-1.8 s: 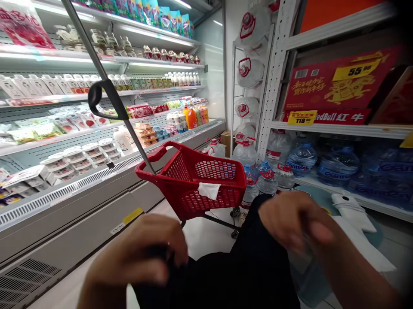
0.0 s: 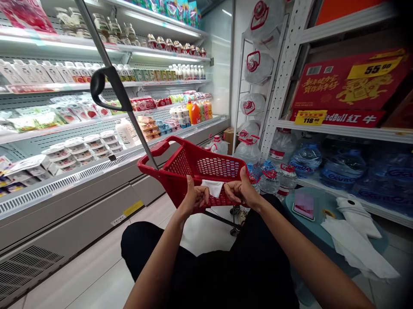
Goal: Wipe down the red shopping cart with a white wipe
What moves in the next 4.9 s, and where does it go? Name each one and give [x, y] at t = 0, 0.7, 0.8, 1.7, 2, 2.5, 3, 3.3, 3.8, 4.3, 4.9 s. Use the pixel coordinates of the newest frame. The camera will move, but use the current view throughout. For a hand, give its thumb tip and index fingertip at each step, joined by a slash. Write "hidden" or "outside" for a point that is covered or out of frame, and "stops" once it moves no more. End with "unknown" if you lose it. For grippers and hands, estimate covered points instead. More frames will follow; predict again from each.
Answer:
red shopping cart: [197, 175] [198, 175] [198, 175] [196, 178] [194, 178] [192, 174] [190, 176] stops
white wipe: [213, 188] [224, 188] [234, 189] [233, 185] [204, 192] [222, 191] [230, 198] [231, 184] [211, 200] [232, 181] [226, 185]
left hand: [188, 176]/[207, 203] [199, 183]/[199, 178] [199, 183]/[199, 178] [201, 189]/[200, 182] [197, 191]/[199, 175] [207, 180]/[201, 171] [205, 188]/[202, 175] [199, 190]/[203, 177] [195, 190]/[189, 177] [197, 194]/[198, 181] [198, 195]/[198, 183]
right hand: [244, 168]/[233, 198] [234, 192]/[223, 177] [240, 193]/[231, 176] [231, 196]/[227, 180] [206, 197]/[200, 180] [224, 199]/[219, 183] [233, 207]/[224, 195] [236, 195]/[228, 182] [216, 215]/[203, 201] [239, 177]/[234, 175] [228, 196]/[223, 186]

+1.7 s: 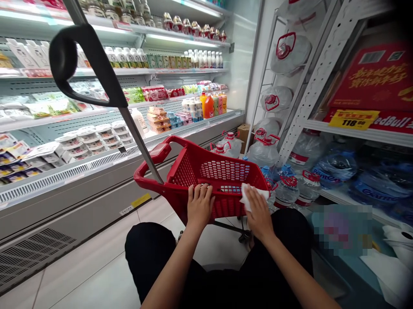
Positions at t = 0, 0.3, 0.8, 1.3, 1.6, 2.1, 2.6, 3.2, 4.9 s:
red shopping cart: [210, 184] [208, 183] [205, 177] [203, 179] [202, 180] [202, 176] stops
white wipe: [252, 195] [217, 199] [238, 201] [247, 209] [249, 193] [224, 209] [249, 189] [242, 193] hidden
left hand: [214, 195]/[213, 187] [209, 197]/[212, 179] [221, 185]/[214, 174] [218, 193]/[215, 178] [211, 194]/[215, 181] [206, 194]/[201, 178] [208, 199]/[210, 184] [209, 200]/[210, 186] [213, 191]/[209, 180]
right hand: [248, 207]/[246, 188] [219, 204]/[213, 185] [240, 209]/[235, 191] [249, 220]/[240, 205] [253, 205]/[245, 189] [229, 227]/[216, 210] [258, 186]/[251, 181] [244, 206]/[238, 193] unknown

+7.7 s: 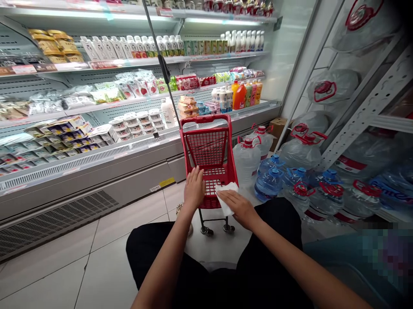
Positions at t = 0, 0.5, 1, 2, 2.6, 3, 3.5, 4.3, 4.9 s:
red shopping cart: [209, 167] [202, 169] [200, 169] [195, 174] [202, 173] [203, 173] [203, 174] [205, 173] [207, 174]
white wipe: [226, 196] [227, 186] [222, 191] [212, 185] [222, 167] [223, 166] [229, 167] [227, 169] [226, 175]
left hand: [203, 181]/[205, 170] [210, 193]/[215, 187] [208, 193]/[212, 188] [187, 194]/[193, 188] [197, 195]/[190, 180] [182, 193]/[180, 181] [178, 192]/[180, 186] stops
right hand: [235, 206]/[217, 193] [235, 192]/[220, 190] [223, 197]/[215, 196] [219, 192]/[203, 188] [232, 178]/[216, 169] [233, 175]/[216, 168] [234, 174]/[219, 165] [233, 177]/[217, 167] [232, 182]/[215, 172]

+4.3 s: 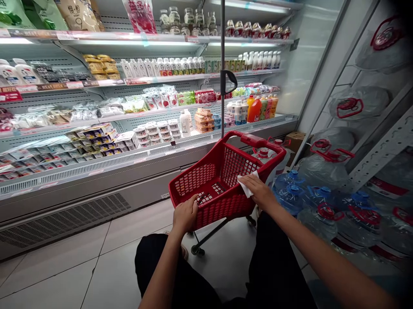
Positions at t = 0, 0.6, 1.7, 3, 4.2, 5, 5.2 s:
red shopping cart: [223, 184] [225, 185] [228, 188] [239, 189] stops
white wipe: [248, 182] [246, 188] [242, 195] [235, 205] [238, 210] [236, 207] [238, 206]
left hand: [194, 203]/[197, 195] [195, 204]/[199, 197] [202, 208]/[205, 199] [209, 206]/[209, 196] [222, 211]/[216, 194] [221, 210]/[214, 192] [222, 211]/[213, 192]
right hand: [254, 191]/[237, 179] [252, 196]/[235, 184] [253, 201]/[236, 191] [246, 212]/[230, 200] [243, 216]/[228, 202] [245, 219]/[228, 203] [249, 215]/[231, 203]

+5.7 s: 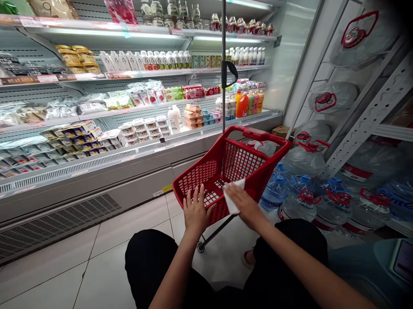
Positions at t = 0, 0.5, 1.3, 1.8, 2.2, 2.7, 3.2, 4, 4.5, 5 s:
red shopping cart: [228, 179] [227, 180] [216, 176] [216, 174] [217, 174] [224, 171] [226, 172] [227, 173] [221, 172] [214, 175]
white wipe: [234, 194] [260, 170] [234, 180] [224, 200] [236, 190] [232, 209] [255, 200] [265, 196] [260, 190] [256, 196]
left hand: [212, 203]/[203, 185] [213, 205]/[203, 187] [219, 223]/[214, 192] [218, 212]/[213, 186] [212, 208]/[207, 189] [218, 208]/[223, 188] [219, 204]/[220, 198] [229, 210]/[229, 205] [231, 200]/[234, 179] [233, 199]/[236, 181]
right hand: [242, 201]/[228, 185] [260, 179]/[250, 164] [237, 192]/[225, 181] [226, 215]/[213, 200] [239, 203]/[228, 189] [232, 218]/[223, 198] [253, 215]/[247, 196] [265, 208]/[261, 191] [258, 201]/[256, 185] [257, 207]/[252, 190]

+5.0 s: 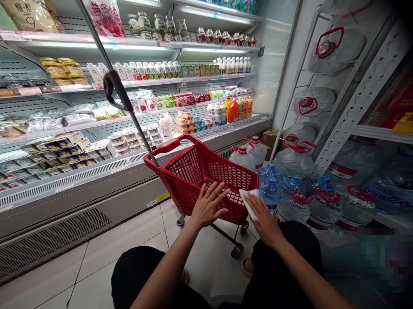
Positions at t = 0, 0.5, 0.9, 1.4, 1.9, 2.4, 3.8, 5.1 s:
white wipe: [249, 202] [229, 201] [240, 192] [208, 192] [221, 189] [191, 194] [226, 190] [240, 194]
left hand: [227, 207]/[228, 188] [215, 202]/[212, 185] [206, 200]/[210, 183] [199, 201]/[202, 184] [189, 200]/[188, 182] [183, 201]/[184, 180] [200, 202]/[202, 184] [198, 200]/[202, 184]
right hand: [251, 213]/[245, 196] [228, 207]/[224, 189] [239, 198]/[233, 182] [208, 197]/[202, 183] [221, 192]/[213, 181] [188, 195]/[180, 184] [226, 197]/[218, 181] [245, 198]/[233, 183]

